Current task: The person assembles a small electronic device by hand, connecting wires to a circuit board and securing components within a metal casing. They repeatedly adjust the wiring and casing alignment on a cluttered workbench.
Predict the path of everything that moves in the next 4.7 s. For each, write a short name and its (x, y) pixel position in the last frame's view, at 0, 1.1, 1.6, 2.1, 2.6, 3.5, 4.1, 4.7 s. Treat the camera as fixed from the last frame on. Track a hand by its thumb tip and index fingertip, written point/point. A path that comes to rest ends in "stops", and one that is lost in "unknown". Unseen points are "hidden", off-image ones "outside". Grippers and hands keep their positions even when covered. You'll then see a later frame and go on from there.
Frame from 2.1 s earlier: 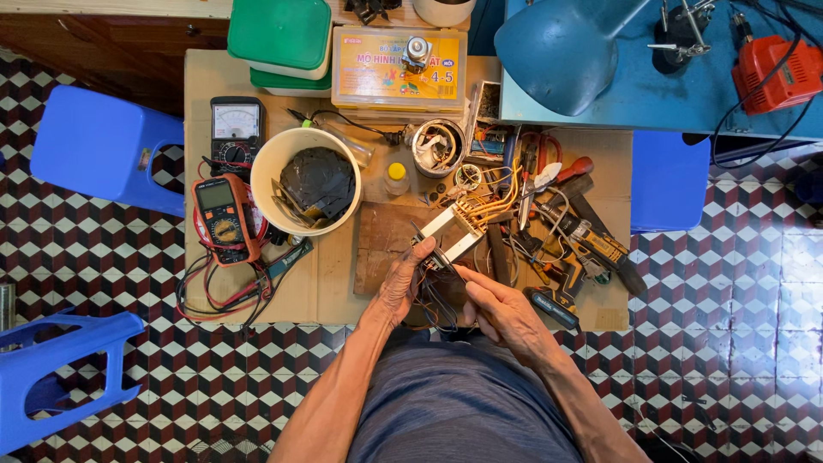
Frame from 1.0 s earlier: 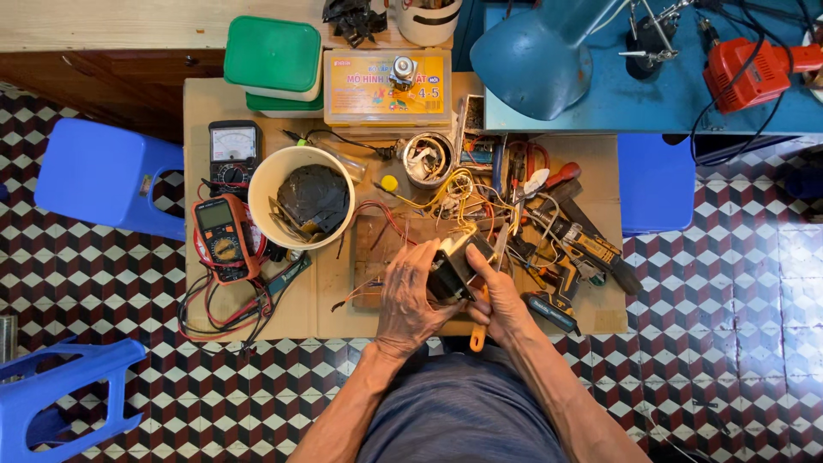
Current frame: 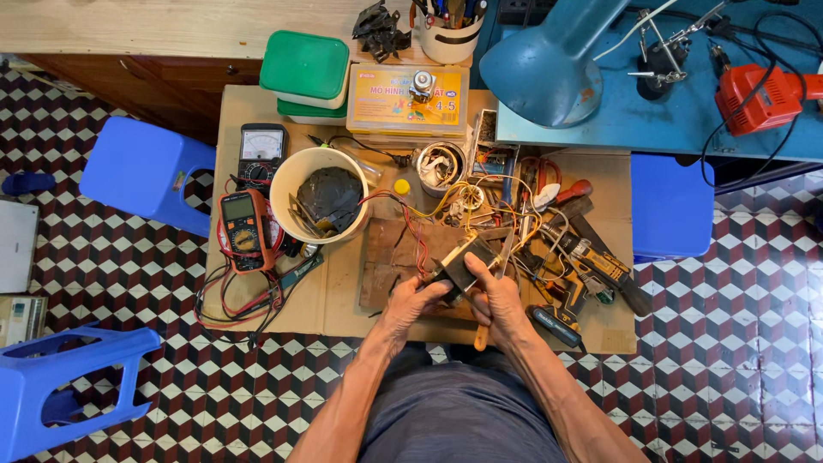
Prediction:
small transformer with colored wires: (464, 265) (440, 262) (439, 273) (429, 273) (437, 278) (419, 278) (425, 276) (428, 279)
knife with orange handle: (494, 291) (485, 298) (477, 312) (517, 318) (483, 309) (425, 292) (421, 289) (430, 288)
left hand: (445, 283)/(443, 286) (440, 289)/(415, 265) (429, 294)/(414, 263) (402, 259)/(403, 259) (414, 276)/(418, 268) (407, 266)/(412, 266) stops
right hand: (472, 260)/(470, 277) (464, 277)/(457, 287) (452, 286)/(452, 295) (507, 292)/(494, 290) (469, 327)/(467, 319) (414, 269)/(410, 260) (415, 273)/(419, 280) (425, 287)/(435, 298)

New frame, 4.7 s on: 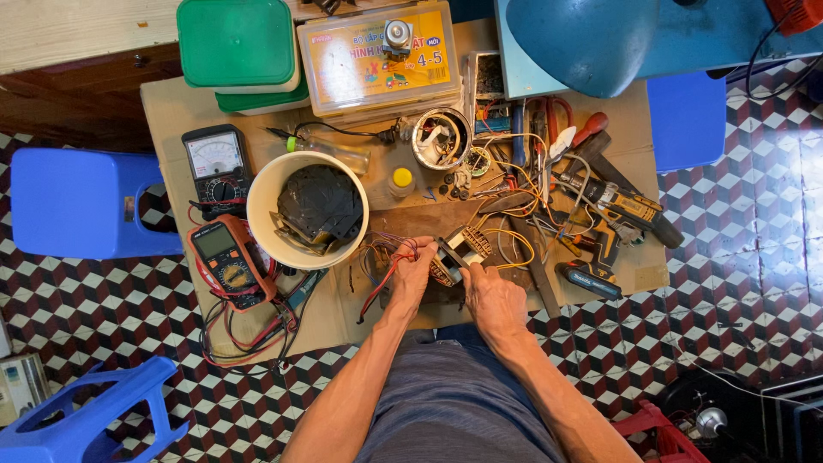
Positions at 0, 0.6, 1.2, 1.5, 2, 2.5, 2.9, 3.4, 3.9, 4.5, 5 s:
knife with orange handle: (468, 271) (470, 273) (495, 300) (474, 274) (464, 274) (465, 275) (464, 274) (460, 266) stops
left hand: (433, 245)/(432, 244) (434, 245)/(435, 246) (431, 245)/(431, 240) (432, 245)/(431, 242) (432, 244)/(432, 245) (431, 244)/(431, 249) (429, 244)/(425, 262) (429, 245)/(427, 259) (429, 244)/(428, 260) (424, 238)/(425, 253) (428, 234)/(424, 242)
right hand: (463, 272)/(475, 279) (470, 267)/(470, 276) (498, 303)/(496, 311) (472, 275)/(468, 272) (463, 276)/(464, 268) (463, 276)/(464, 278) (459, 273)/(466, 283) (462, 263)/(465, 281) (454, 258)/(464, 269) (450, 269)/(462, 280) (464, 278)/(467, 277)

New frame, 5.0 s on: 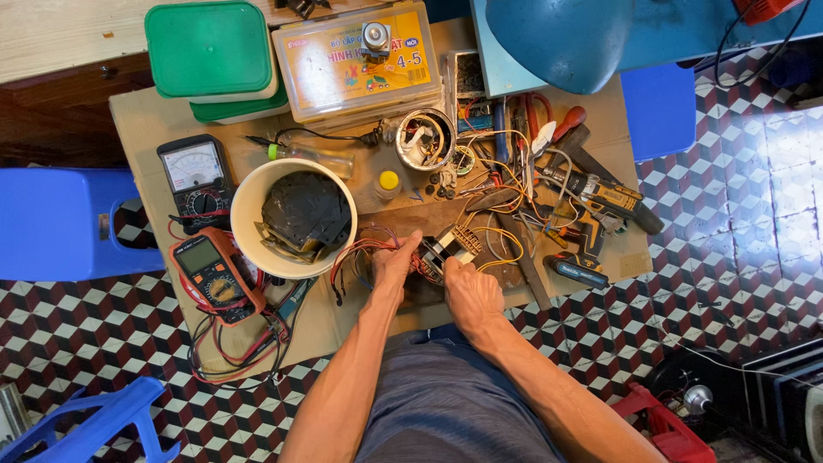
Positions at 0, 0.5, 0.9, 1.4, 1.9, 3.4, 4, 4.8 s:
knife with orange handle: (451, 266) (460, 268) (479, 290) (483, 293) (483, 297) (468, 279) stops
left hand: (418, 235)/(414, 242) (431, 245)/(427, 245) (429, 247)/(426, 245) (426, 250)/(425, 245) (424, 253)/(425, 243) (432, 256)/(427, 245) stops
right hand: (457, 277)/(460, 276) (451, 267)/(463, 274) (479, 298)/(489, 301) (481, 294)/(494, 305) (483, 299)/(488, 304) (463, 279)/(470, 286) stops

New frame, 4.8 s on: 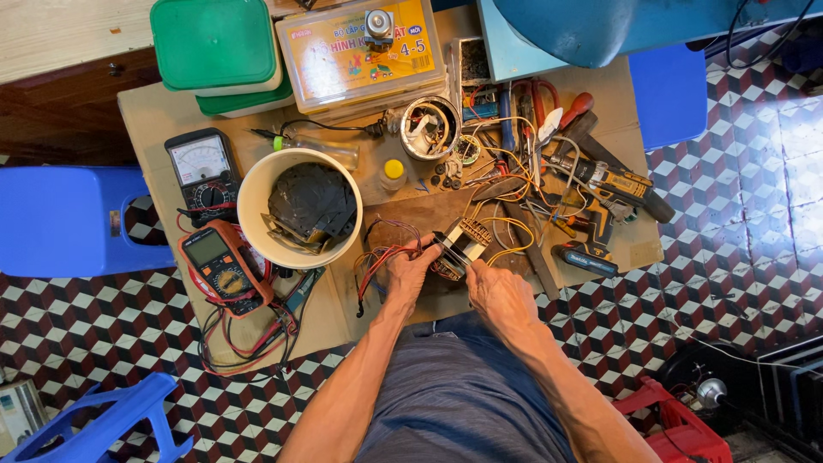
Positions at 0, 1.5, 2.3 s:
knife with orange handle: (475, 269) (496, 291) (482, 283)
right hand: (469, 268)/(476, 275) (492, 292)/(497, 300) (480, 281)/(484, 290)

